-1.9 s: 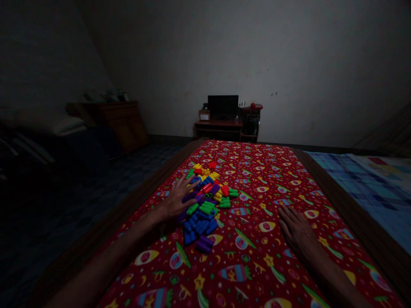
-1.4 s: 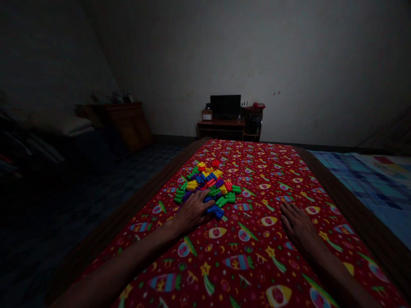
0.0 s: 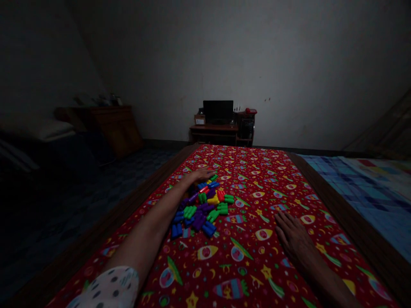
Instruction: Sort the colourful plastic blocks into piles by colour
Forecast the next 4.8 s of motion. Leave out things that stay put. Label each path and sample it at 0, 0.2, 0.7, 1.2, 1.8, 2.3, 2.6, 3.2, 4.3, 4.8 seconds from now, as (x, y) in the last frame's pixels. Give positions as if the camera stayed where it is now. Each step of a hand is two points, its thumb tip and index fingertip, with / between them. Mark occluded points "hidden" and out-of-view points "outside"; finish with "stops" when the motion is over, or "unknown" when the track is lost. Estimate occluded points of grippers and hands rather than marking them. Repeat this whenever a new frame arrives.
pile of colourful plastic blocks: (203, 205) (203, 207) (196, 203) (208, 206) (228, 212) (227, 211) (231, 213) (228, 215) (251, 207) (247, 213)
left hand: (214, 173)/(213, 173) (214, 178)/(212, 178) (164, 180)/(171, 177) unknown
right hand: (276, 228)/(273, 216) (277, 228)/(272, 215) (277, 228)/(273, 215) (276, 226)/(273, 214) (276, 226)/(272, 214) (276, 226)/(272, 214) (276, 225)/(272, 214) (278, 226)/(272, 214) (281, 225)/(274, 214) (264, 213)/(259, 200)

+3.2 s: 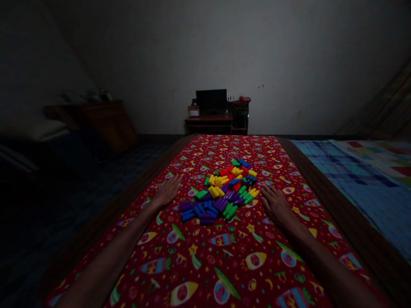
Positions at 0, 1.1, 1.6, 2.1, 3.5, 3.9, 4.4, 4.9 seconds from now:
pile of colourful plastic blocks: (222, 193) (241, 185) (237, 190) (235, 193) stops
left hand: (179, 185)/(181, 178) (237, 196)/(233, 170) (223, 173)/(227, 167) (235, 157)/(239, 158) (211, 176)/(217, 175) (202, 175)/(205, 172) stops
right hand: (263, 198)/(259, 190) (266, 197)/(260, 190) (250, 187)/(248, 179) (245, 155)/(241, 159) (262, 179)/(259, 176) (269, 176)/(264, 178) (268, 179)/(271, 174) (268, 181)/(269, 175)

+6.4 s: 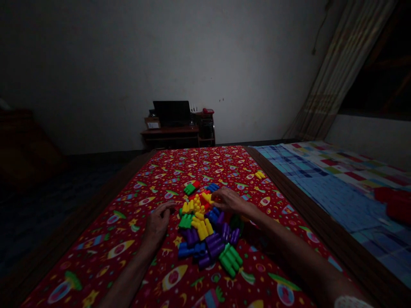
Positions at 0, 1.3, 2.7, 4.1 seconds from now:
yellow plastic block: (208, 198) (246, 171) (261, 174) hidden
left hand: (170, 209)/(177, 206) (171, 210)/(178, 207) (173, 209)/(179, 208) (180, 207)/(180, 203)
right hand: (213, 205)/(212, 202) (248, 170)/(246, 172) (207, 204)/(203, 203) (248, 171)/(241, 171)

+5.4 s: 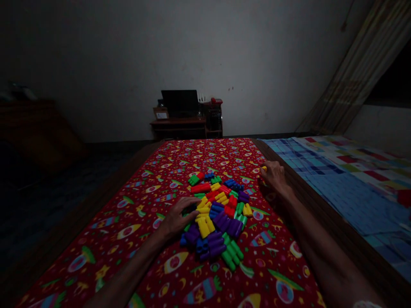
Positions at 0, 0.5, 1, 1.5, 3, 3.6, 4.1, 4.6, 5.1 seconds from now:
yellow plastic block: (203, 204) (201, 209) (251, 164) hidden hidden hidden hidden hidden hidden
yellow plastic block: hidden hidden (200, 218) (195, 205) (255, 173) (261, 173) hidden hidden hidden
yellow plastic block: (206, 227) (206, 227) (206, 227) (206, 227) (198, 215) (199, 207) (238, 160) (256, 168) (256, 169)
left hand: (198, 211)/(200, 203) (197, 212)/(195, 207) (199, 214)/(202, 209) (193, 203)/(191, 202) (201, 221)/(201, 215) (199, 210)/(201, 201) (200, 208)/(203, 200) (207, 211)/(211, 201) (204, 202)/(204, 201)
right hand: (260, 169)/(258, 168) (205, 207)/(196, 204) (252, 163)/(250, 163) (232, 171)/(228, 171) (259, 170)/(256, 171) (231, 179)/(227, 178) (242, 166)/(236, 160) (259, 167)/(254, 165) (210, 201)/(202, 200)

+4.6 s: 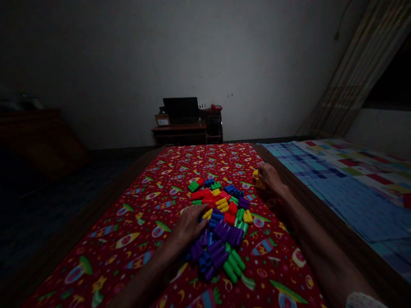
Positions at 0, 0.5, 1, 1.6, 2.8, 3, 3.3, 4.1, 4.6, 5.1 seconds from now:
yellow plastic block: (207, 214) (205, 206) (256, 168) (256, 173) hidden hidden hidden hidden hidden hidden
yellow plastic block: (216, 192) (216, 192) (216, 192) (215, 191) (256, 164) (266, 172) (266, 174) hidden hidden hidden
yellow plastic block: (222, 205) (222, 205) (222, 205) (222, 205) (222, 205) (222, 205) (222, 205) (252, 171) (254, 173) hidden
yellow plastic block: (248, 216) (248, 216) (248, 216) (248, 216) (248, 216) (248, 216) (248, 216) (248, 216) (248, 216) (252, 201)
left hand: (207, 218)/(212, 208) (204, 209)/(204, 208) (199, 208)/(202, 206) (194, 209)/(200, 208) stops
right hand: (259, 172)/(254, 170) (209, 208)/(201, 207) (258, 168)/(256, 166) (218, 193)/(216, 194) (256, 166)/(254, 163) (270, 169)/(268, 169) (265, 166)/(262, 166) (255, 171)/(251, 169) (261, 177)/(258, 176) (238, 215)/(240, 213)

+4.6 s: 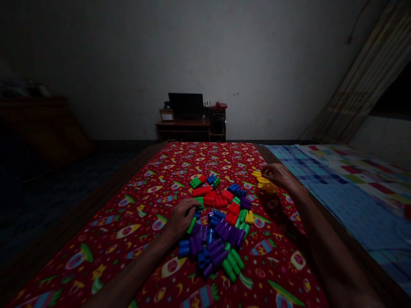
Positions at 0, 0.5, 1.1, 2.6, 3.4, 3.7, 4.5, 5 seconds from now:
pile of colourful plastic blocks: (217, 222) (217, 222) (217, 222) (210, 226) (196, 221) stops
yellow plastic block: (250, 217) (255, 201) (260, 185) hidden hidden hidden hidden hidden
red plastic block: hidden hidden hidden hidden (209, 199) (209, 199) (232, 177) hidden
left hand: (195, 207)/(202, 208) (195, 206)/(202, 208) (195, 207)/(201, 208) (242, 278)/(246, 253) (195, 208)/(198, 201) (192, 207)/(193, 201) (186, 203)/(190, 196) (198, 207)/(199, 203)
right hand: (264, 178)/(261, 177) (238, 214)/(241, 212) (259, 180)/(253, 179) (226, 197)/(220, 198) (207, 208)/(205, 200) (207, 205)/(204, 200) (232, 171)/(230, 169) (200, 193)/(200, 187)

